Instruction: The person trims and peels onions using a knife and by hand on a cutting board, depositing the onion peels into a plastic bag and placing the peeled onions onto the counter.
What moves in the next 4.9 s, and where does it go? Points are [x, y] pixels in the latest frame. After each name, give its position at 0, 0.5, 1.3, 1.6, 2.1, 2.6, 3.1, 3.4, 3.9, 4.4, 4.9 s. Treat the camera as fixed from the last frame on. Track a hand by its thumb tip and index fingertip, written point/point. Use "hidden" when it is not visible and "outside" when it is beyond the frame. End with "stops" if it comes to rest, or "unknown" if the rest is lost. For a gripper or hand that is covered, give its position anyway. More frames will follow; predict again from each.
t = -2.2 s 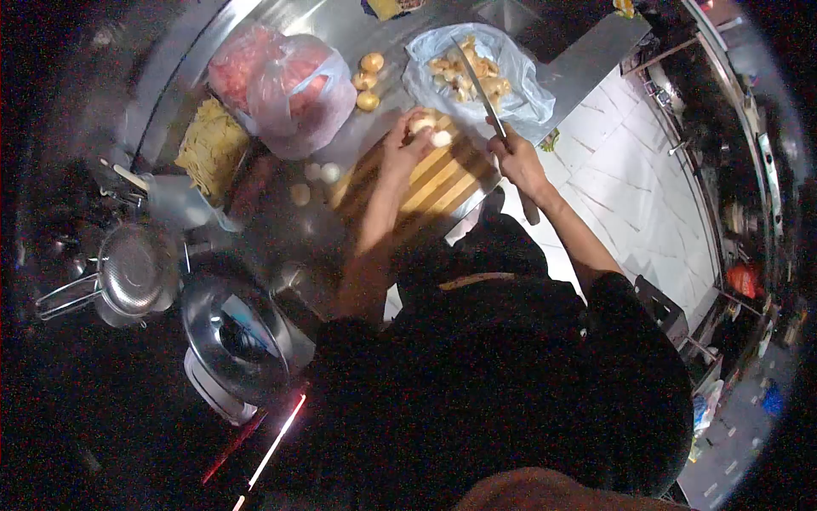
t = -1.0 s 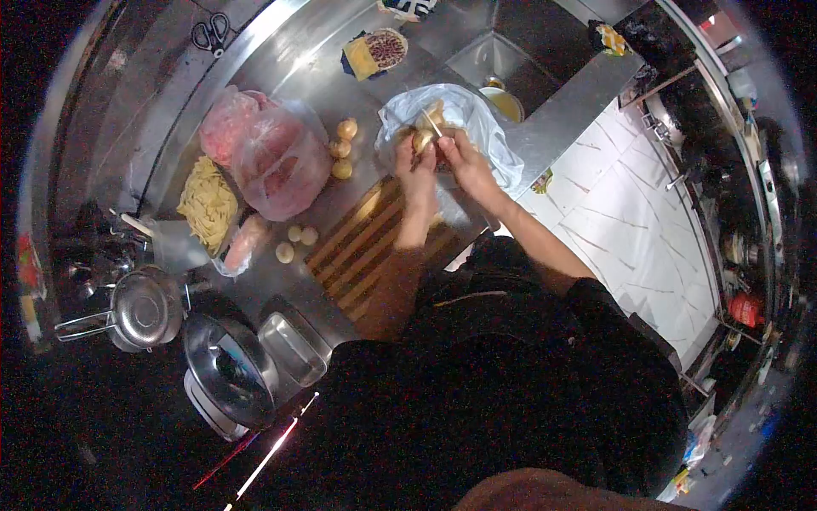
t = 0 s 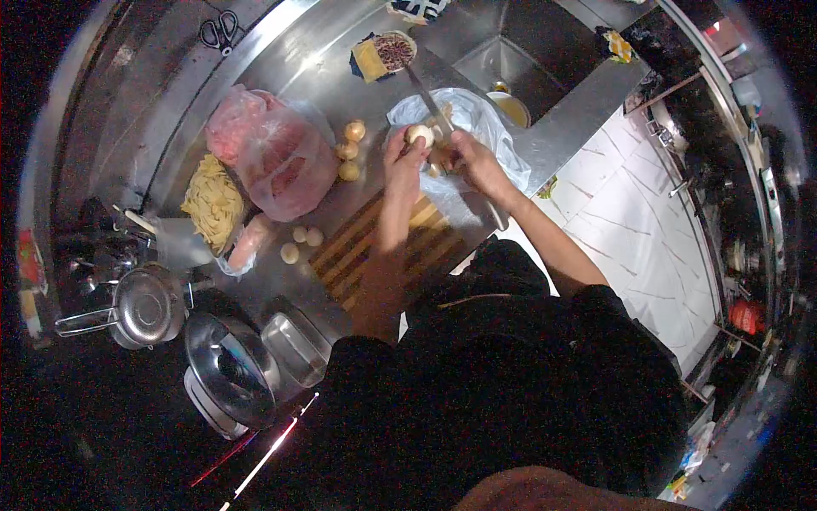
large kitchen knife: [440, 119] [437, 113] [433, 123] [433, 124] [437, 128] [459, 120] [450, 114] [451, 112] [411, 143] [417, 140] [422, 133]
left hand: [422, 139]/[413, 126] [422, 135]/[419, 120] [425, 134]/[415, 123] [409, 136]/[415, 130] [421, 135]/[422, 130] [424, 137]/[428, 128] [410, 129]/[423, 134] [404, 127]/[423, 138] [399, 131]/[405, 129] [406, 134]/[396, 128] [416, 131]/[403, 130]
right hand: [457, 133]/[449, 152] [456, 134]/[448, 159] [448, 139]/[440, 134] [449, 139]/[443, 133] [451, 144]/[445, 136] [438, 146]/[446, 151] [434, 145]/[439, 145] [443, 143]/[442, 140] [429, 158]/[433, 134] [432, 156]/[432, 139] [433, 144]/[435, 141]

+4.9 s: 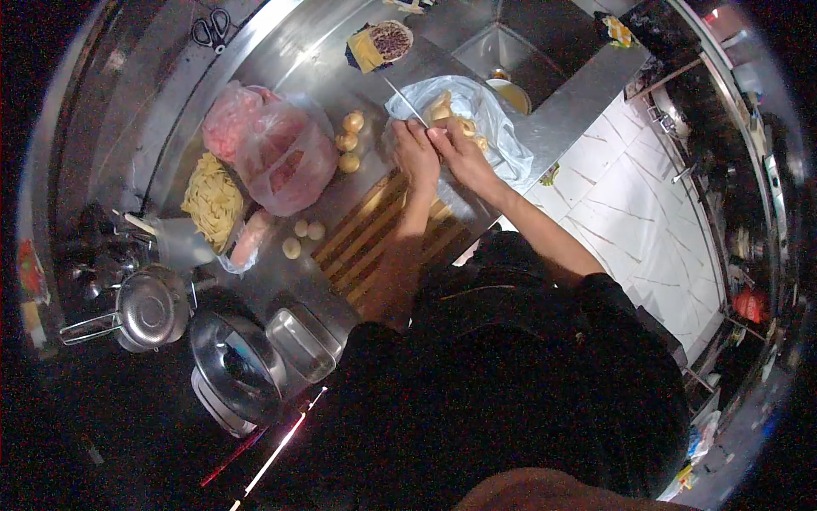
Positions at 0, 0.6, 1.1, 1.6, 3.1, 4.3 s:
large kitchen knife: [421, 121] [446, 114] [458, 99] [428, 101] [407, 209] [407, 203]
small onion: hidden [427, 132] [416, 137] [392, 213] [403, 224] [400, 224]
left hand: [415, 120]/[402, 119] [413, 115]/[426, 118] [412, 139]/[414, 121] [400, 218]/[389, 203] [413, 229]/[398, 219] [406, 229]/[395, 214]
right hand: [433, 132]/[435, 130] [427, 144]/[435, 128] [453, 124]/[459, 109] [434, 133]/[443, 94] [419, 239]/[429, 228] [416, 229]/[422, 211]

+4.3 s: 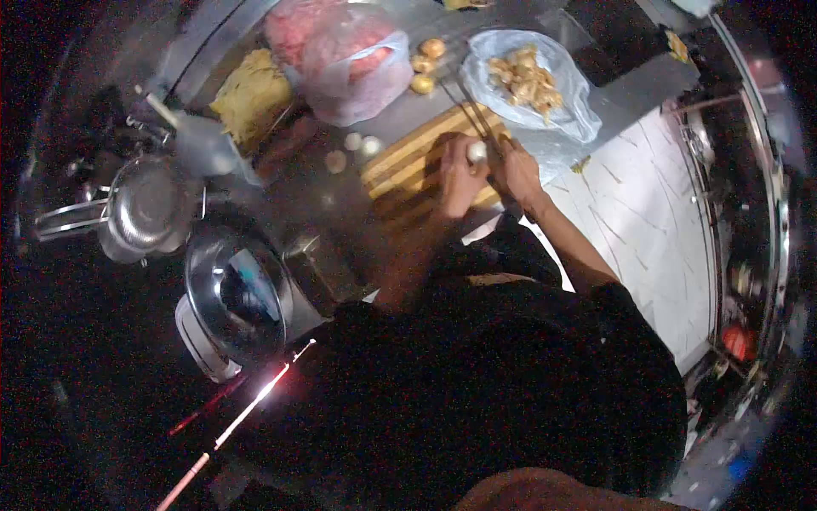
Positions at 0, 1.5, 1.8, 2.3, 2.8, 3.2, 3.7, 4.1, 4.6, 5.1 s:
large kitchen knife: [485, 134] [557, 108] [504, 158] [490, 162] [484, 151] [482, 154] [480, 152] [492, 148] [488, 158] [480, 151]
small onion: [476, 152] [380, 125] stops
small onion: [433, 49] [457, 105] [478, 162] [471, 161] [472, 163] [470, 164] [472, 166] [458, 166] [469, 163] [464, 160]
left hand: [479, 160]/[473, 141] [464, 112]/[454, 91] [482, 170]/[480, 150] [483, 169]/[468, 153] [481, 168]/[467, 152] [478, 171]/[466, 151] [468, 178]/[473, 156] [470, 165]/[462, 154] [479, 168]/[466, 147] [477, 167]/[460, 151]
right hand: [489, 162]/[498, 146] [561, 144]/[565, 130] [514, 194]/[523, 181] [503, 201]/[512, 189] [492, 190]/[504, 177] [485, 186]/[500, 177] [483, 184]/[500, 175] [500, 178]/[512, 165] [496, 188]/[506, 177] [484, 179]/[495, 168]

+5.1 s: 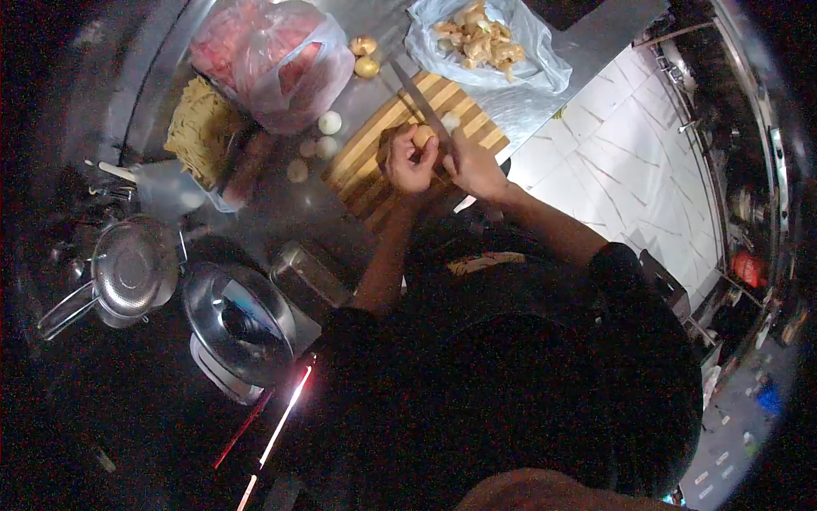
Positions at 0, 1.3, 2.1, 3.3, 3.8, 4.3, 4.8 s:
large kitchen knife: [435, 124] [465, 127] [481, 45] outside [478, 4] outside [493, 4]
small onion: [423, 137] [417, 136] [458, 60] [478, 25] [467, 31] [457, 14] [467, 17]
left hand: [436, 141]/[415, 128] [427, 135]/[415, 119] [451, 35]/[463, 32] [469, 15]/[478, 13] [473, 28]/[471, 15] [458, 21]/[455, 10] [481, 18]/[461, 0]
right hand: [445, 153]/[455, 139] [475, 152]/[488, 142] [498, 70]/[511, 29] [512, 7]/[493, 22] [503, 13]/[488, 29] outside/[493, 15] [510, 6]/[493, 24]

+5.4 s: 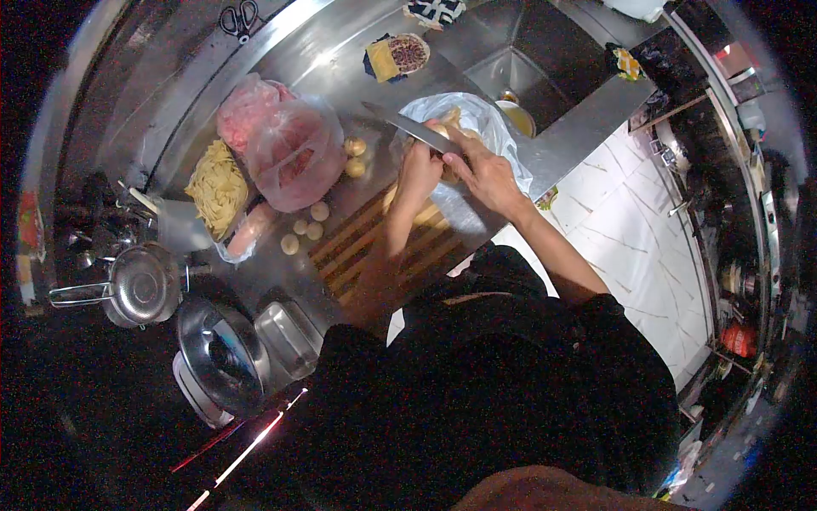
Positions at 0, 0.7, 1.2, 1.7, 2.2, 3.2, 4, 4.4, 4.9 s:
large kitchen knife: [430, 138] [452, 117] [445, 136] [426, 138] [438, 121] [442, 125] [459, 148] [427, 214] [396, 235]
small onion: [433, 135] [430, 141] [422, 139] [427, 139] [432, 144] [411, 141] [397, 199] [394, 238] [385, 248]
left hand: [441, 150]/[436, 120] [442, 153]/[434, 129] [430, 146]/[424, 124] [437, 151]/[429, 126] [444, 152]/[436, 129] [423, 135]/[426, 135] [408, 200]/[400, 186] [402, 244]/[391, 228] [395, 254]/[382, 239]
right hand: [449, 160]/[454, 127] [470, 124]/[463, 144] [453, 145]/[457, 124] [446, 159]/[451, 133] [456, 135]/[449, 139] [456, 133]/[454, 136] [473, 175]/[477, 153] [443, 249]/[448, 233] [409, 267]/[417, 253]

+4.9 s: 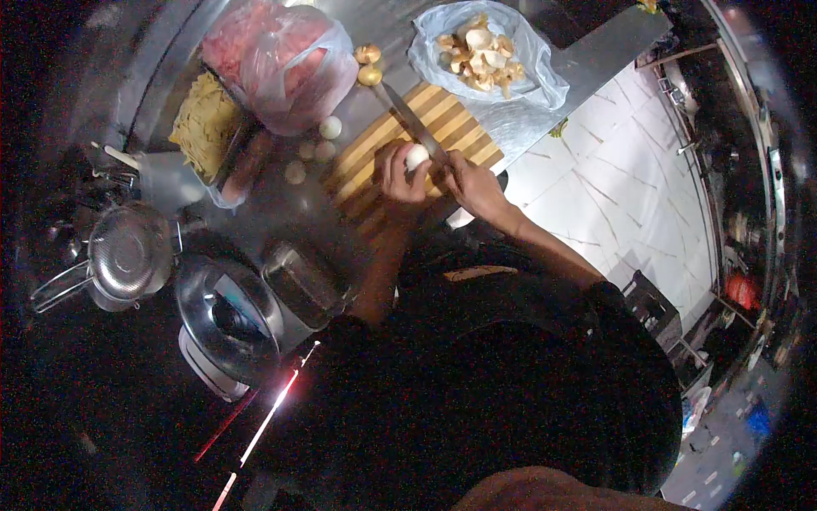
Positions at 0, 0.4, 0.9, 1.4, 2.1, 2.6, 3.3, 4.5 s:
large kitchen knife: [428, 142] [426, 146] [425, 149] [422, 151] [457, 169] [543, 68] [592, 33] [451, 141]
small onion: [415, 157] [415, 158] [414, 159] [395, 165] [345, 165] stops
small onion: [368, 55] [368, 55] [368, 55] [368, 55] [368, 55] [368, 55] [368, 53] [425, 132]
left hand: [427, 163]/[412, 145] [427, 161]/[412, 148] [426, 162]/[412, 151] [409, 163]/[387, 153] [434, 146]/[425, 130] [477, 32]/[481, 20] [380, 54]/[375, 56] [435, 136]/[420, 120]
right hand: [445, 177]/[452, 161] [447, 179]/[453, 168] [451, 182]/[452, 170] [446, 179]/[447, 170] [469, 180]/[467, 169] [549, 99]/[556, 97] [573, 47]/[588, 41] [472, 174]/[478, 158]

